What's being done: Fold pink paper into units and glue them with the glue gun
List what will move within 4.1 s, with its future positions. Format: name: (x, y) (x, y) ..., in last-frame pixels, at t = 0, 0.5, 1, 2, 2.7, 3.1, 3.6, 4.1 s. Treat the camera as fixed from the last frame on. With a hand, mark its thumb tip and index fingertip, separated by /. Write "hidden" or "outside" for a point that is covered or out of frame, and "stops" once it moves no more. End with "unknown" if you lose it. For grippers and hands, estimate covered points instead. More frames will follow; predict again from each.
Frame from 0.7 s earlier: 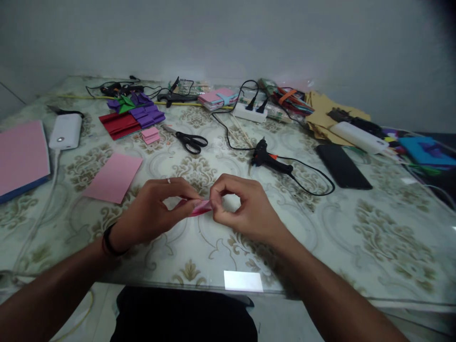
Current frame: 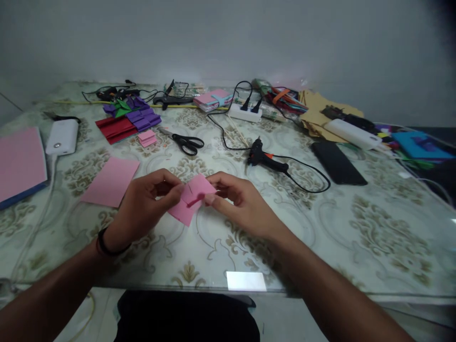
folded pink paper: (192, 199) (193, 207) (193, 201) (195, 193) (193, 220) (193, 221) (191, 225) (190, 206)
left hand: (184, 187)/(182, 195) (197, 203)/(188, 212) (196, 200)/(192, 207) (186, 188)/(188, 178) (179, 209)/(180, 216) (183, 211)/(181, 220) (182, 212)/(177, 217) (181, 196)/(180, 198)
right hand: (202, 197)/(199, 194) (197, 202)/(201, 205) (201, 187)/(208, 204) (198, 196)/(198, 178) (197, 211)/(198, 213) (195, 209)/(198, 215) (195, 213)/(199, 214) (193, 198)/(195, 197)

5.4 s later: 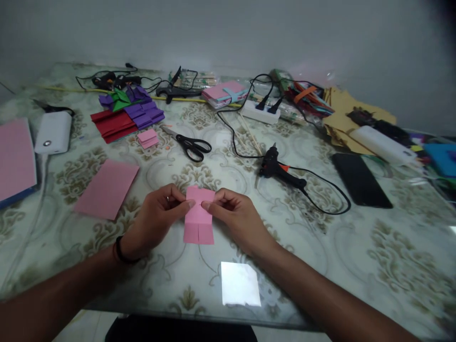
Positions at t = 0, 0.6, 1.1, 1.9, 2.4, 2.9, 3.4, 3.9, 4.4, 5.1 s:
folded pink paper: (199, 215) (204, 222) (201, 225) (197, 233) (208, 231) (204, 222) (202, 222) (202, 228) (204, 234) (210, 234)
left hand: (196, 203)/(184, 208) (197, 208)/(186, 213) (197, 210)/(186, 200) (199, 223)/(194, 230) (200, 220)/(199, 226) (196, 209)/(191, 216) (197, 208)/(194, 215) (197, 209)/(191, 217) (201, 218)/(194, 229) (203, 226)/(192, 238)
right hand: (200, 205)/(211, 208) (204, 212)/(221, 210) (206, 211)/(216, 199) (199, 221)/(204, 214) (203, 220)/(212, 225) (209, 209)/(210, 219) (207, 209)/(213, 214) (206, 211)/(211, 212) (201, 214)/(201, 216) (198, 219)/(208, 228)

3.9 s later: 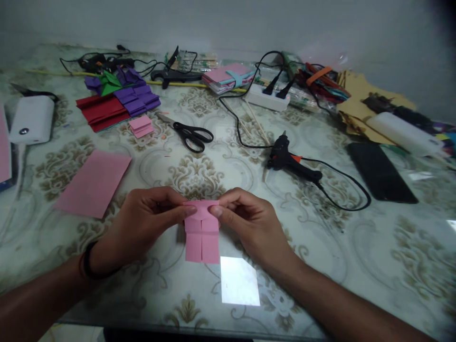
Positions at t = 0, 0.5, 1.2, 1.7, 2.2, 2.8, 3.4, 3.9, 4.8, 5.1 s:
folded pink paper: (202, 230) (204, 236) (212, 236) (212, 240) (215, 206) (218, 208) (223, 211) (216, 210) (202, 223) (198, 215)
left hand: (196, 207)/(189, 216) (201, 217)/(192, 230) (203, 227)/(190, 240) (200, 227)/(184, 245) (196, 206)/(193, 218) (199, 211)/(197, 221) (203, 221)/(205, 231) (197, 212)/(191, 221) (197, 233)/(201, 241) (196, 226)/(193, 235)
right hand: (207, 209)/(213, 210) (200, 213)/(201, 214) (198, 218)/(210, 228) (200, 223)/(208, 237) (202, 216)/(206, 236) (197, 224)/(210, 230) (201, 220)/(212, 235) (196, 221)/(207, 235) (201, 239)/(205, 239) (206, 236)/(209, 233)

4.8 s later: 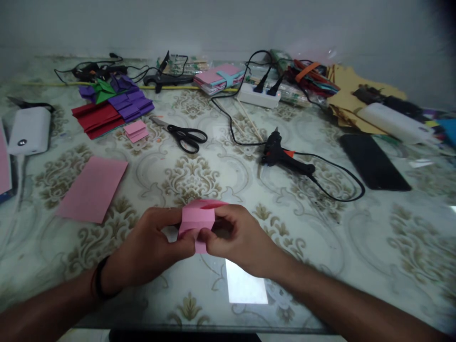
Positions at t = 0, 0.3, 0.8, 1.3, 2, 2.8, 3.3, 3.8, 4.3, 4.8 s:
folded pink paper: (199, 222) (194, 214) (184, 208) (181, 217) (187, 203) (200, 226) (218, 200) (188, 200) (197, 208) (197, 216)
left hand: (195, 232)/(199, 240) (192, 225)/(191, 234) (185, 216)/(187, 219) (191, 218)/(177, 237) (191, 213)/(190, 218) (195, 237)/(194, 240) (177, 208)/(172, 214) (184, 211)/(171, 220) (180, 207)/(186, 184) (185, 221)/(195, 224)
right hand: (198, 237)/(202, 237) (203, 234)/(206, 231) (205, 213)/(207, 210) (192, 230)/(205, 228) (198, 216)/(209, 221) (195, 238)/(191, 238) (206, 212)/(212, 214) (208, 205)/(216, 176) (205, 203)/(208, 186) (203, 223)/(211, 220)

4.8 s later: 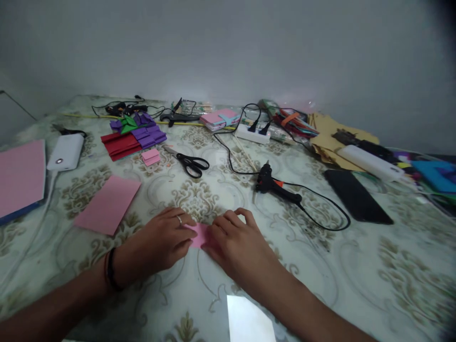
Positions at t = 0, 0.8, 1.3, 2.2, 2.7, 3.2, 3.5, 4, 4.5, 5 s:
folded pink paper: (199, 235) (205, 227) (202, 231) (205, 232) (207, 231) (207, 232) (209, 230) (209, 225) (206, 227) (202, 233)
left hand: (188, 238)/(197, 242) (185, 268)/(202, 248) (183, 265)/(204, 250) (194, 271)/(205, 249) (201, 283)/(210, 252) (200, 283)/(209, 251) (200, 281)/(209, 250) (198, 280)/(210, 251) (198, 279)/(206, 249) (188, 244)/(190, 217)
right hand: (204, 242)/(212, 239) (209, 230)/(205, 233) (204, 238)/(199, 232) (209, 241)/(196, 216) (211, 225)/(198, 216) (213, 228)/(197, 216) (213, 226)/(198, 214) (207, 224)/(202, 211) (202, 228)/(199, 208) (198, 232)/(203, 207)

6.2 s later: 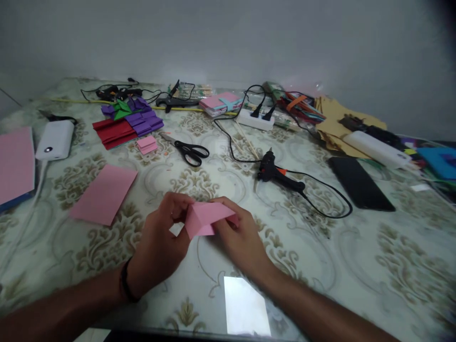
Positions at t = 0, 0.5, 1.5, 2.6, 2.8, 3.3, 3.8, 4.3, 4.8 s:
folded pink paper: (207, 218) (221, 247) (202, 247) (212, 219) (213, 217) (205, 207) (200, 216) (199, 218) (197, 236)
right hand: (210, 214)/(204, 212) (212, 236)/(207, 220) (205, 244)/(204, 230) (219, 221)/(212, 210) (221, 218)/(213, 213) (223, 225)/(205, 212) (207, 207)/(207, 206) (211, 204)/(211, 217) (204, 233)/(192, 228)

